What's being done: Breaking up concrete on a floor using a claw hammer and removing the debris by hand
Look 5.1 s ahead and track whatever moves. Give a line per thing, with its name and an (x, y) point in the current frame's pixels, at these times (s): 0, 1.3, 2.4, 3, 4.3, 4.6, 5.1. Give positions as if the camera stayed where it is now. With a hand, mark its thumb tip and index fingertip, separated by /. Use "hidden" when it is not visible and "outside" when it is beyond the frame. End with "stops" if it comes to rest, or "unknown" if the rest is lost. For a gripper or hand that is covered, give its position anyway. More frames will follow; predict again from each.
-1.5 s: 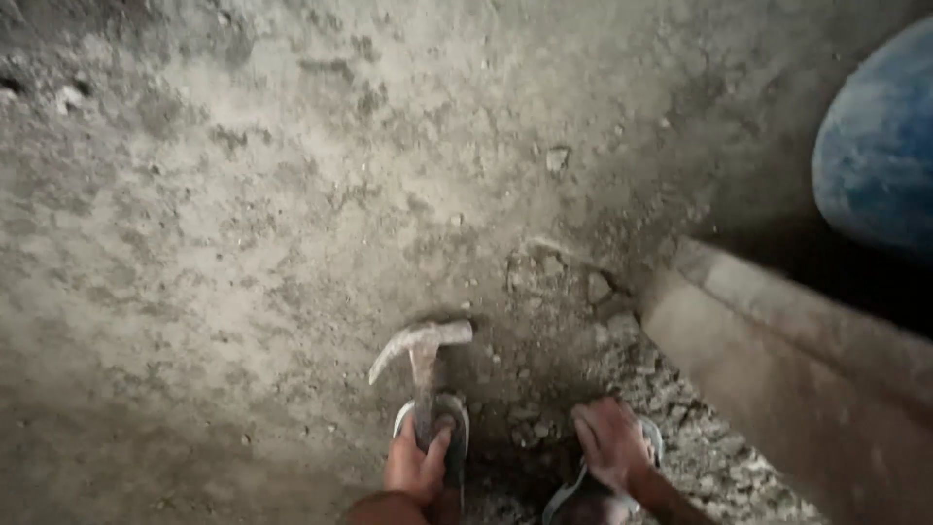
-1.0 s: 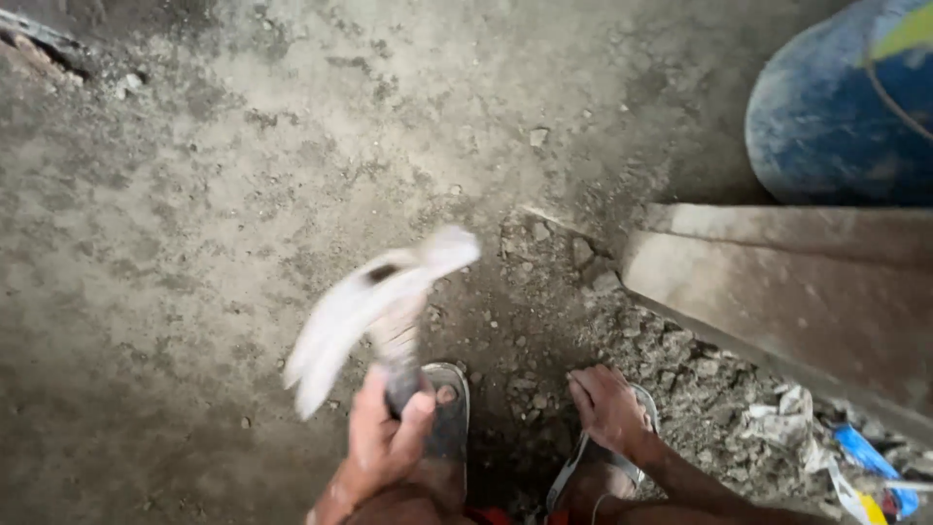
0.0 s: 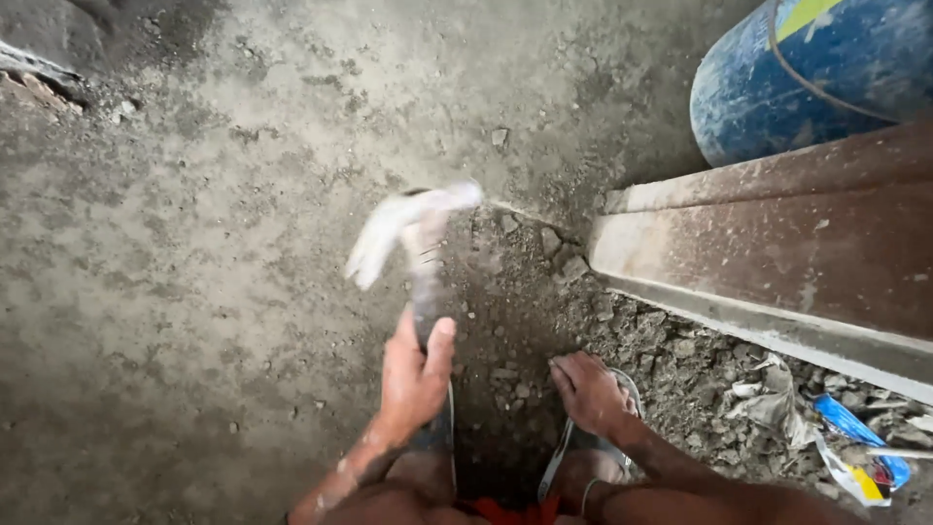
claw hammer: (424, 277) (465, 306) (482, 301) (471, 324) (299, 367) (333, 300) (377, 273)
left hand: (445, 325)/(440, 328) (470, 338)/(458, 346) (481, 342)/(471, 355) (468, 363)/(460, 378) (281, 434)/(280, 410) (321, 349)/(312, 338) (360, 305)/(350, 290)
right hand: (556, 374)/(554, 366) (556, 381)/(553, 372) (555, 375)/(553, 366) (552, 382)/(551, 377) (490, 453)/(481, 453) (512, 380)/(505, 384) (515, 309)/(515, 302)

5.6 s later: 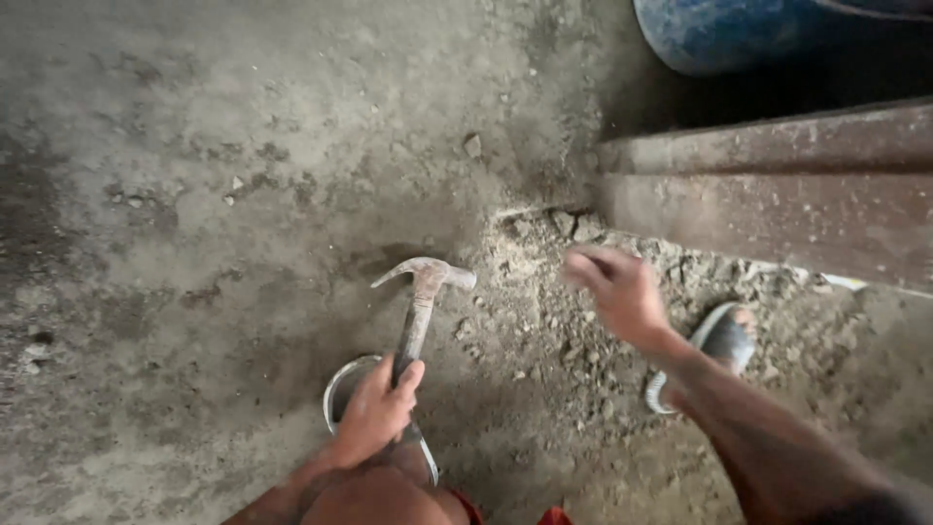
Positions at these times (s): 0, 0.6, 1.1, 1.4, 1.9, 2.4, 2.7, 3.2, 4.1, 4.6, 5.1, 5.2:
claw hammer: (415, 324) (422, 250) (414, 248) (483, 218) (549, 203) (585, 169) (582, 199) (604, 145) (577, 204) (588, 172) (638, 110) (558, 211)
left hand: (419, 363)/(412, 378) (412, 288)/(392, 305) (409, 280)/(381, 284) (468, 266)/(427, 276) (515, 237)/(497, 227) (527, 210)/(517, 188) (533, 215)/(523, 203) (542, 205)/(522, 182) (531, 225)/(516, 218) (530, 202)/(524, 179) (552, 176)/(549, 165) (509, 218)/(496, 215)
right hand: (574, 263)/(567, 262) (574, 241)/(574, 245) (533, 220)/(532, 239) (535, 227)/(524, 243) (534, 224)/(524, 237) (536, 223)/(526, 235) (531, 225)/(525, 235) (530, 226)/(521, 235) (525, 234)/(515, 243) stops

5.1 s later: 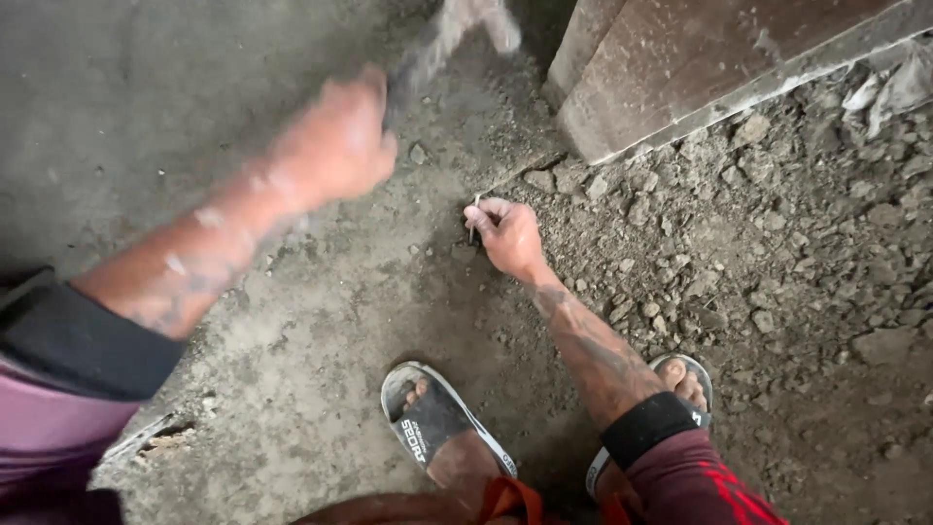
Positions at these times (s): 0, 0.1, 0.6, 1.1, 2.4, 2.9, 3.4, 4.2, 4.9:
claw hammer: (423, 64) (429, 184) (425, 153) (408, 85) (417, 189) (381, 183) (336, 289) (325, 387) (299, 371)
long metal nail: (474, 219) (474, 225) (471, 227) (470, 225) (466, 239) (464, 245) (449, 258) (426, 278) (427, 275)
left hand: (368, 162)/(378, 152) (368, 211)/(367, 212) (368, 199)/(371, 186) (363, 181)/(370, 152) (368, 240)/(369, 231) (348, 254)/(340, 239) (341, 342)/(339, 338) (350, 431)/(344, 431) (350, 396)/(348, 400)
right hand: (466, 213)/(469, 231) (464, 214)/(467, 226) (464, 216)/(467, 227) (465, 216)/(468, 232) (455, 230)/(463, 239) (456, 238)/(466, 243) (494, 244)/(494, 242) (419, 281)/(421, 275) (424, 279)/(425, 277)

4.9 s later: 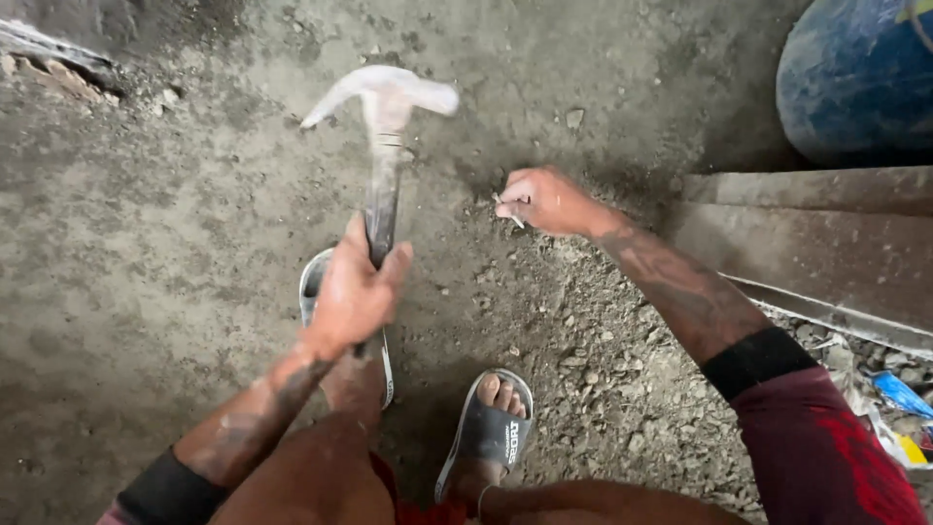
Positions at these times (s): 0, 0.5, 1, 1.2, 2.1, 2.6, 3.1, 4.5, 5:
claw hammer: (383, 187) (415, 212) (442, 250) (411, 224) (463, 216) (471, 179) (457, 203) (482, 222) (439, 188)
long metal nail: (509, 213) (510, 207) (525, 230) (579, 279) (536, 230) (537, 232) (536, 231) (549, 252) (545, 251)
left hand: (414, 253)/(390, 249) (420, 269)/(414, 270) (423, 305)/(426, 300) (409, 290)/(410, 281) (461, 237)/(441, 256) (483, 248)/(455, 258) (463, 266)/(440, 279) (484, 268)/(456, 261) (469, 265)/(447, 269)
right hand: (505, 215)/(503, 212) (506, 216)/(504, 207) (516, 240)/(523, 236) (550, 258)/(552, 268) (526, 231)/(529, 226) (525, 231)/(529, 225) (526, 236)/(527, 227) (534, 246)/(537, 237) (534, 254)/(533, 242)

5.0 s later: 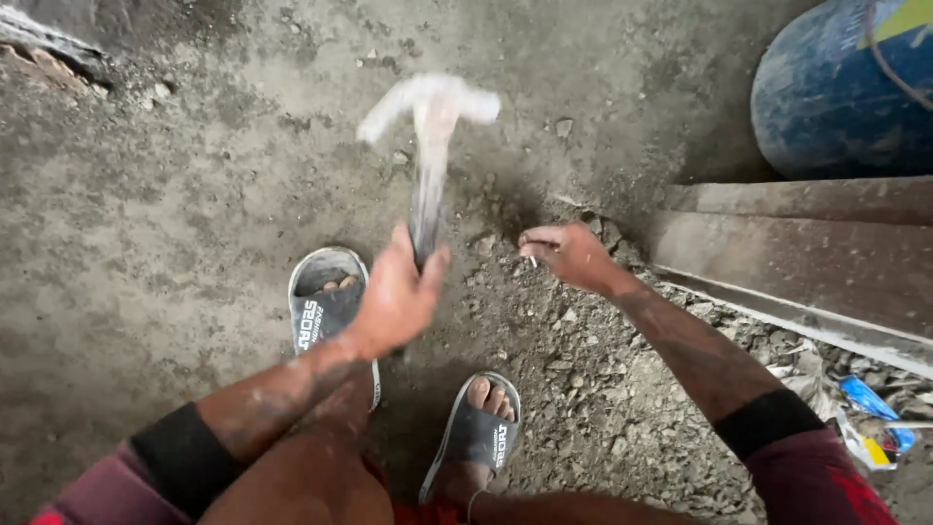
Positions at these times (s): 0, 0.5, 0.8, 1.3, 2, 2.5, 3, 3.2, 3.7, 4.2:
claw hammer: (429, 190) (464, 268) (430, 217) (460, 281) (424, 256) (459, 202) (459, 191) (480, 216) (491, 172) (481, 169)
long metal nail: (531, 255) (534, 259) (538, 264) hidden hidden (533, 233) (534, 235) (537, 231) (540, 234) (542, 237)
left hand: (457, 265)/(435, 270) (455, 307)/(432, 307) (447, 289)/(429, 280) (442, 319)/(432, 315) (427, 310)/(428, 302) (462, 264)/(441, 278) (469, 258)/(441, 259) (465, 261)/(447, 255) (481, 234)/(462, 234) (470, 250)/(451, 250)
right hand: (520, 257)/(519, 246) (526, 255)/(521, 246) (526, 268)/(522, 254) (527, 270)/(524, 257) (558, 278)/(557, 281) (526, 229)/(525, 220) (529, 229)/(525, 222) (531, 224)/(526, 219) (538, 220)/(533, 220) (541, 221)/(537, 216)

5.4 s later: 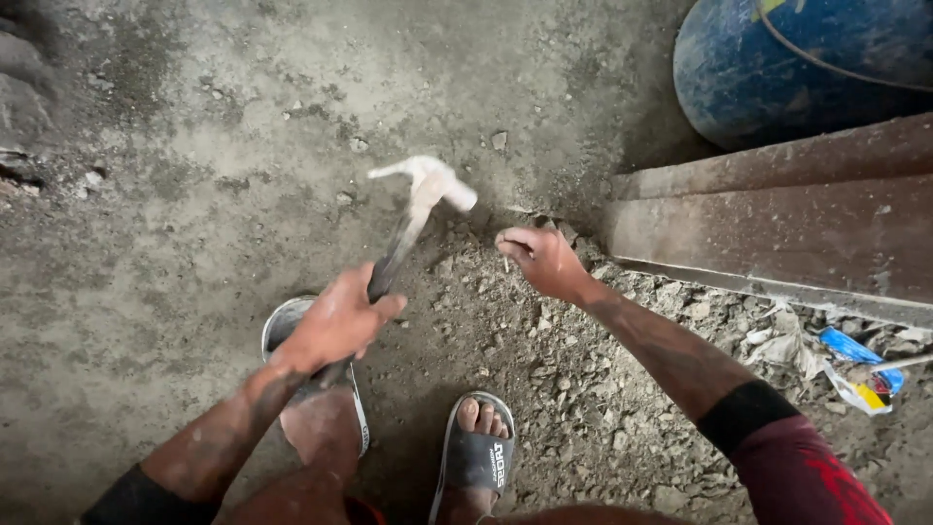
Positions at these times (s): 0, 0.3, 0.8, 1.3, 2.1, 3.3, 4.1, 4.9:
claw hammer: (399, 244) (442, 261) (433, 307) (408, 327) (382, 290) (478, 161) (496, 151) (457, 156)
left hand: (404, 304)/(392, 312) (425, 311)/(412, 312) (424, 347)/(410, 317) (402, 373)/(393, 344) (384, 332)/(375, 337) (431, 202)/(425, 194) (438, 206)/(441, 192) (422, 226)/(408, 208)
right hand: (495, 247)/(501, 252) (495, 257)/(501, 259) (504, 290)/(503, 287) (545, 285)/(557, 282) (497, 239)/(496, 243) (489, 245)/(493, 245) (490, 248)/(491, 246) (483, 254)/(484, 251)

